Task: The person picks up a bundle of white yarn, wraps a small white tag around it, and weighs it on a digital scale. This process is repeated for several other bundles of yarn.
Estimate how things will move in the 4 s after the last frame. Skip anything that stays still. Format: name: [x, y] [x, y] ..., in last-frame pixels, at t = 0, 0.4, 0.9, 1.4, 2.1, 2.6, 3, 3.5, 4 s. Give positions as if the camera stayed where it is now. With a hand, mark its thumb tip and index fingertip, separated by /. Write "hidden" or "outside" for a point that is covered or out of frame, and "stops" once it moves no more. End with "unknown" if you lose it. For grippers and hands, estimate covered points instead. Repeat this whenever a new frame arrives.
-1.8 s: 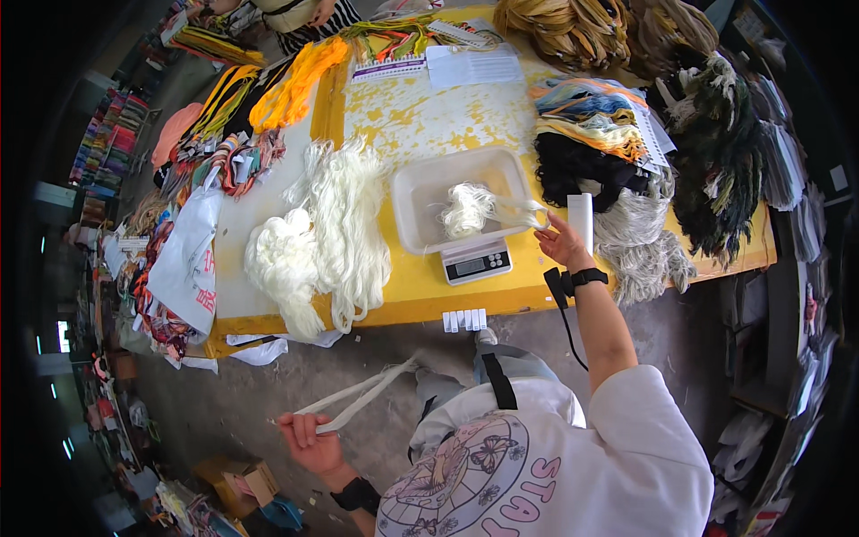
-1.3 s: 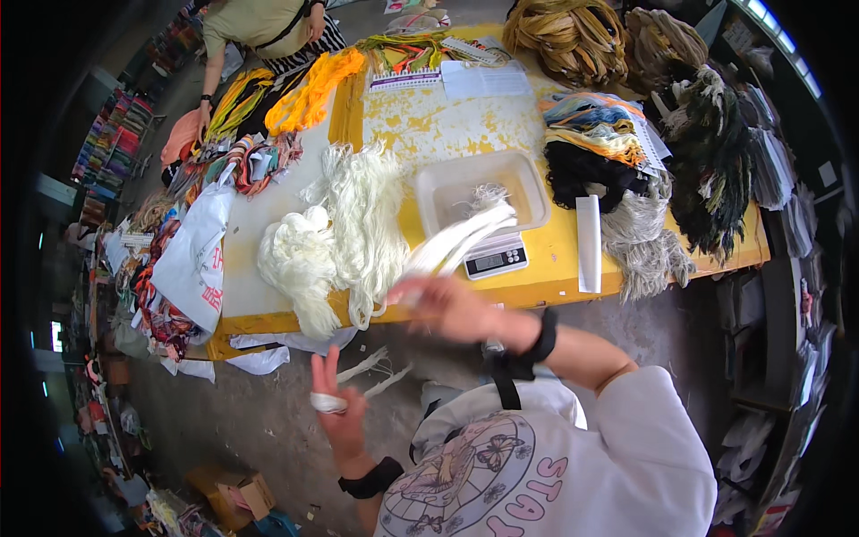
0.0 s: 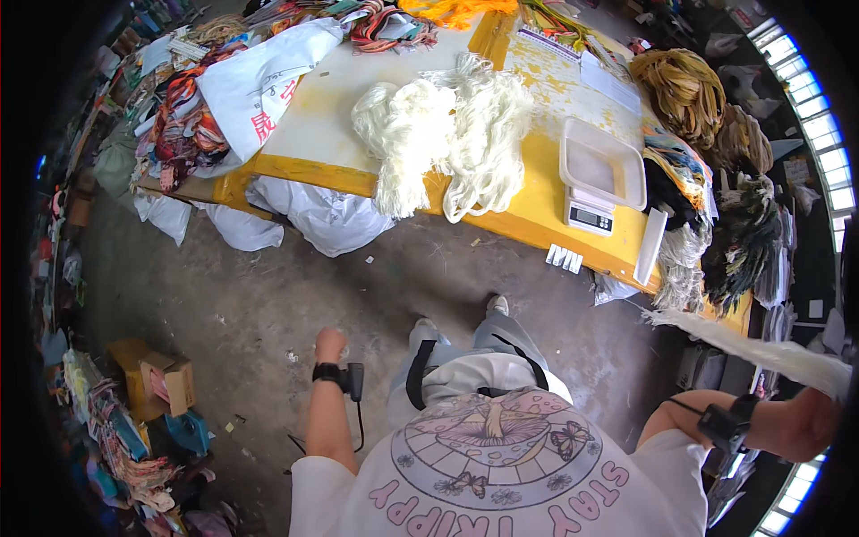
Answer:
small white yarn bundle: [765, 353] [538, 296] [464, 248] [462, 303] [488, 253] [479, 272] [488, 257] [590, 324] [622, 335]
thin bunch of white yarn strands: hidden [376, 293] [427, 269] [443, 262] [444, 256] [441, 248] [443, 240] [290, 269] [259, 307]
left hand: [345, 332]/[343, 336] [356, 275]/[373, 281] [401, 251]/[451, 253] [455, 265]/[467, 258] [456, 256]/[464, 259] [461, 253]/[465, 249] [451, 241]/[461, 243] [179, 289]/[183, 301] [199, 273]/[207, 277]

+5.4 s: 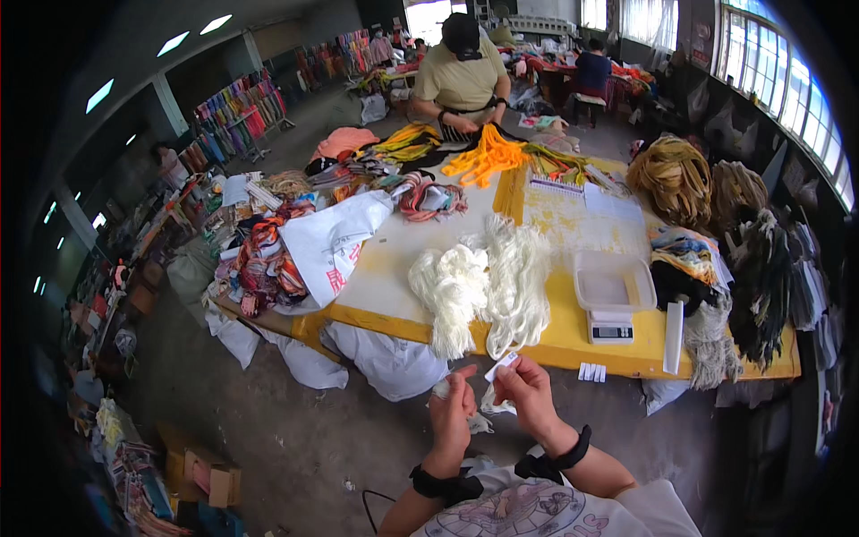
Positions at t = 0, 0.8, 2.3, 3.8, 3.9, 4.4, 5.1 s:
small white yarn bundle: [497, 400] [509, 406] [490, 373] [673, 198] [660, 211] [608, 297] [608, 297]
thin bunch of white yarn strands: [443, 391] [461, 384] [419, 386] hidden hidden hidden hidden
left hand: [458, 378]/[473, 373] [486, 384]/[488, 390] [433, 379]/[438, 381] [481, 402]/[485, 408] [494, 397]/[497, 402] [454, 349]/[451, 349] [407, 278]/[404, 273]
right hand: [501, 373]/[497, 377] [499, 389]/[507, 374] [499, 328]/[500, 336] [700, 106]/[691, 118] [685, 139]/[675, 152] [669, 306]/[669, 314] [626, 326]/[630, 325]

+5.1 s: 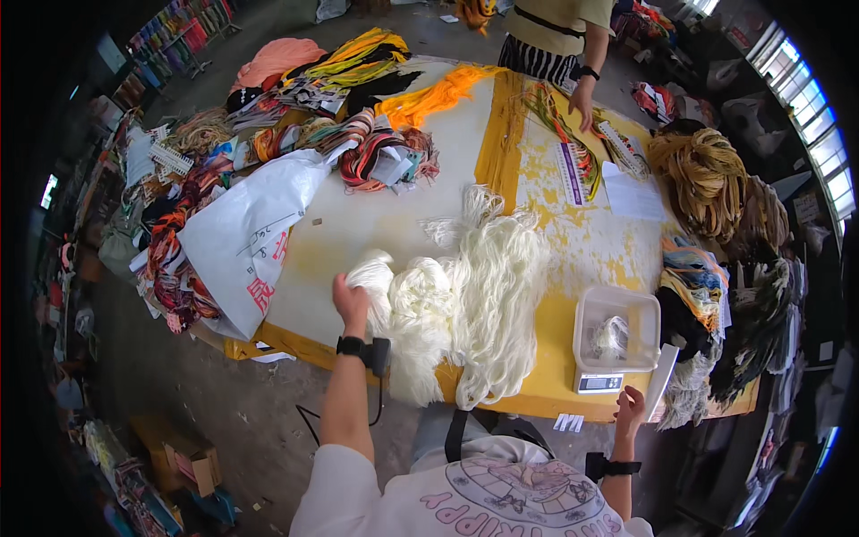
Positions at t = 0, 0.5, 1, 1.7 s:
large twisted white yarn hank: [400, 315] [404, 414] [556, 508] outside
left hand: [358, 287]/[354, 276] [372, 448]/[385, 391] [529, 519]/[540, 477] outside
right hand: [625, 393]/[628, 388] [619, 404]/[623, 405] [596, 506]/[610, 513] outside

